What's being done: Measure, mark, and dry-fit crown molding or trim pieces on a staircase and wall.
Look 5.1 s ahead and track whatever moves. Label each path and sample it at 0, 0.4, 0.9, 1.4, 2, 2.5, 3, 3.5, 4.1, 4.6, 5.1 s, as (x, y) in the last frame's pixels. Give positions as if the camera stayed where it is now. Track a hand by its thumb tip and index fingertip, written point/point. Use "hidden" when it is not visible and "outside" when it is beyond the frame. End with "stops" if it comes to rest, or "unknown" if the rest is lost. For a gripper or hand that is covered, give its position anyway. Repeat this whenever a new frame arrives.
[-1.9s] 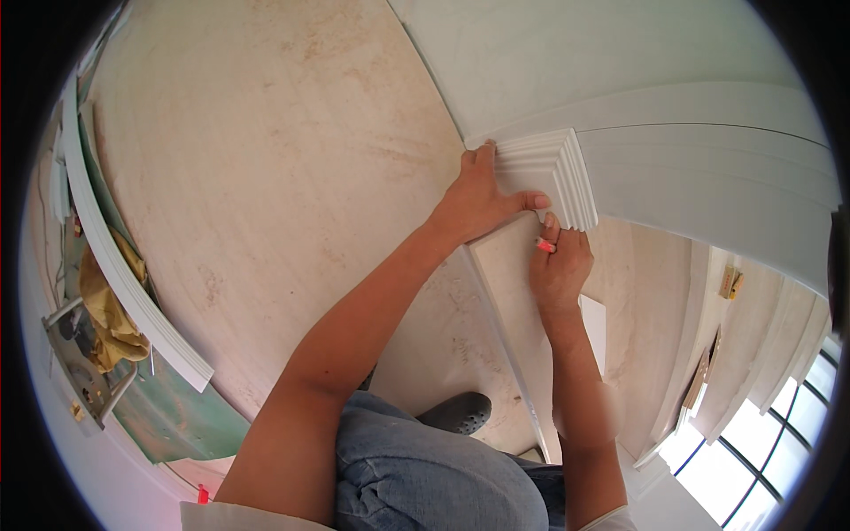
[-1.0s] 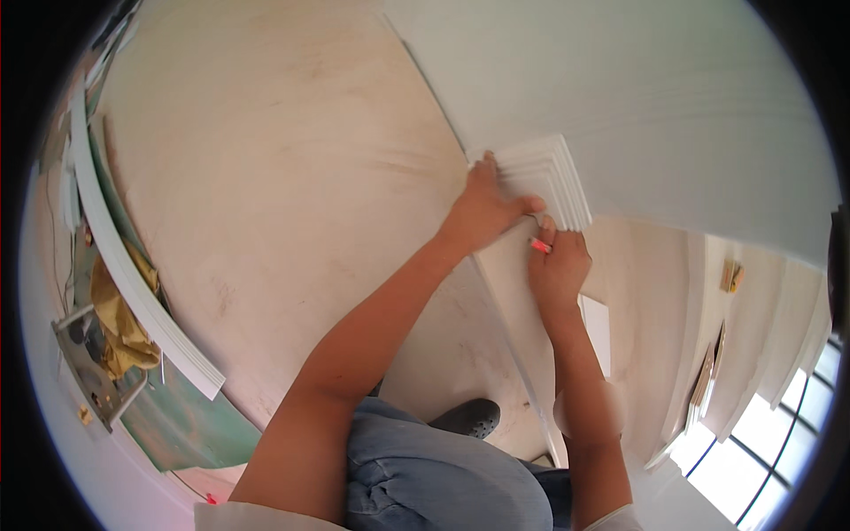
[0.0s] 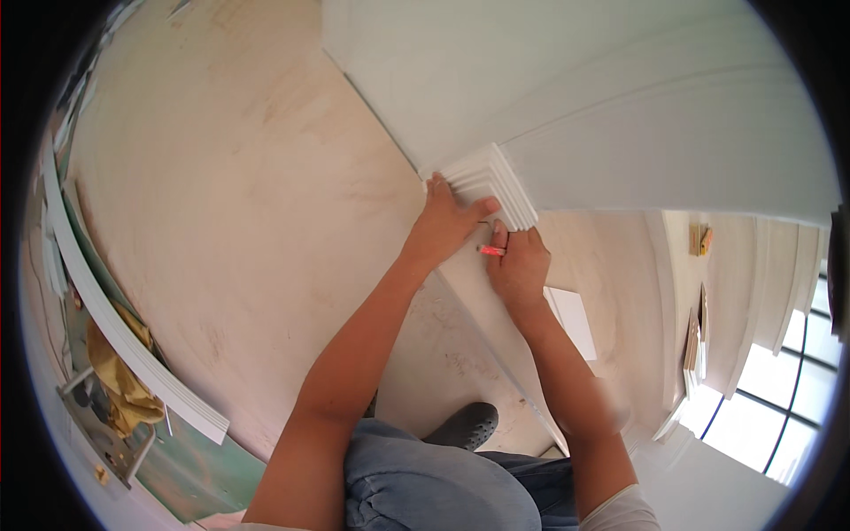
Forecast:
red pencil: (491, 250) (501, 303) (470, 410) (457, 417) (483, 422) (468, 423) (464, 407) (537, 355) (639, 445) (651, 427) (649, 428)
left hand: (499, 202)/(437, 181) (476, 196)/(423, 175) (456, 184)/(436, 170) (457, 182)/(428, 162) (482, 194)/(430, 170) (445, 184)/(416, 166) (322, 291)/(320, 292) (301, 339)/(306, 327) (360, 307)/(363, 294) (682, 363)/(687, 343) (670, 357)/(692, 312)
right hand: (497, 228)/(507, 232) (513, 276)/(519, 266) (479, 399)/(483, 388) (468, 404)/(472, 395) (488, 408)/(483, 401) (477, 411)/(477, 401) (479, 396)/(481, 387) (546, 357)/(551, 347) (640, 437)/(633, 431) (651, 417)/(645, 413) (654, 417)/(648, 410)

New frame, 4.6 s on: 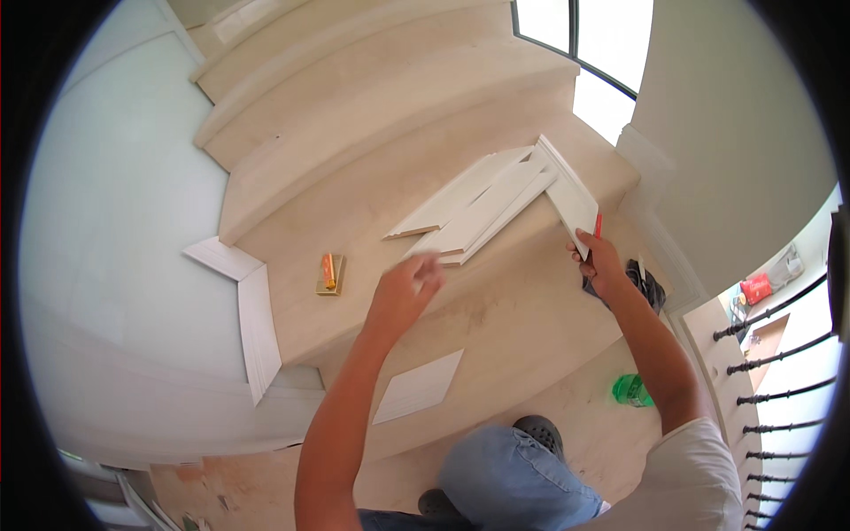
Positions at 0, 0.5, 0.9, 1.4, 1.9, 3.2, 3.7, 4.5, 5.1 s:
red pencil: (598, 226) (595, 233) (592, 233) (594, 228) (642, 203) (643, 228) (540, 326) (393, 433) (406, 428)
long mitered white trim piece: (571, 194) (571, 196) (569, 193) (570, 185) (600, 163) (554, 189) (469, 389) (335, 420) (333, 424)
stack of white trim offcuts: (475, 208) (477, 207) (494, 220) (501, 222) (506, 225) (492, 233) (483, 231) stops
left hand: (445, 281)/(435, 260) (483, 241)/(445, 198) (485, 270)/(460, 212) (479, 277)/(474, 221) (485, 277)/(480, 224) (490, 274)/(476, 222) (421, 437)/(410, 412) (349, 453)/(338, 459) (344, 449)/(336, 458)
right hand: (580, 231)/(577, 237) (576, 233)/(568, 239) (574, 232)/(565, 239) (577, 225)/(571, 234) (629, 205)/(631, 213) (622, 240)/(622, 245) (533, 350)/(523, 341) (398, 418)/(391, 413) (413, 415)/(397, 409)

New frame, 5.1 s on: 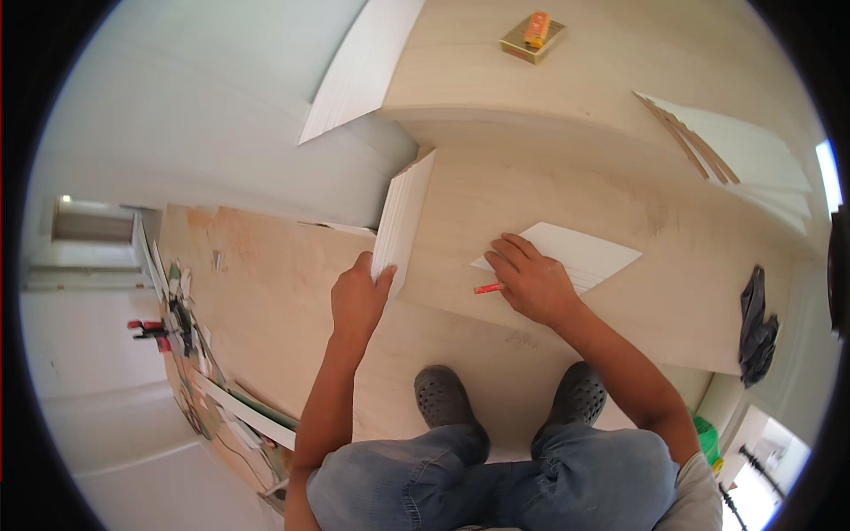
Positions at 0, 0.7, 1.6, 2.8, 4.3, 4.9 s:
red pencil: (489, 288) (504, 285) (428, 225) (412, 222) (408, 210) (440, 196)
long mitered white trim piece: (401, 226) (405, 229) (400, 247) (402, 252) (391, 236) (399, 227)
left hand: (392, 265)/(373, 270) (397, 272)/(381, 279) (394, 249)/(381, 223) (379, 345)/(383, 342) (387, 281)/(370, 283) (393, 274)/(378, 276)
right hand: (508, 278)/(496, 257) (513, 273)/(500, 253) (439, 219)/(407, 188) (416, 221)/(395, 189) (401, 220)/(400, 172) (424, 201)/(409, 185)

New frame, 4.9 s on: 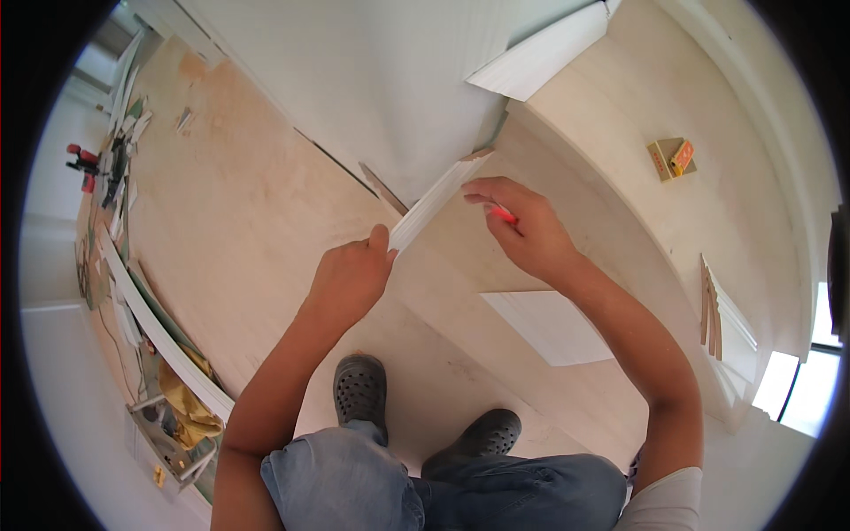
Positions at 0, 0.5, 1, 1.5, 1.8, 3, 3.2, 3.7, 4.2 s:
red pencil: (502, 214) (481, 213) (467, 218) (466, 221) (473, 221) (499, 209) (500, 227) hidden hidden
long mitered white trim piece: (428, 208) (413, 221) (405, 228) (403, 230) (405, 229) (427, 214) (437, 206) (304, 376) (208, 337)
left hand: (393, 254)/(375, 247) (396, 253)/(381, 237) (389, 255)/(375, 235) (393, 258)/(376, 239) (392, 258)/(375, 240) (403, 250)/(391, 237) (414, 249)/(401, 232) (281, 423)/(262, 401) (214, 375)/(199, 364)
right hand: (484, 208)/(476, 180) (428, 204)/(430, 200) (423, 208)/(433, 200) (424, 211)/(436, 201) (429, 211)/(439, 202) (448, 205)/(456, 202) (452, 220)/(460, 232) unknown

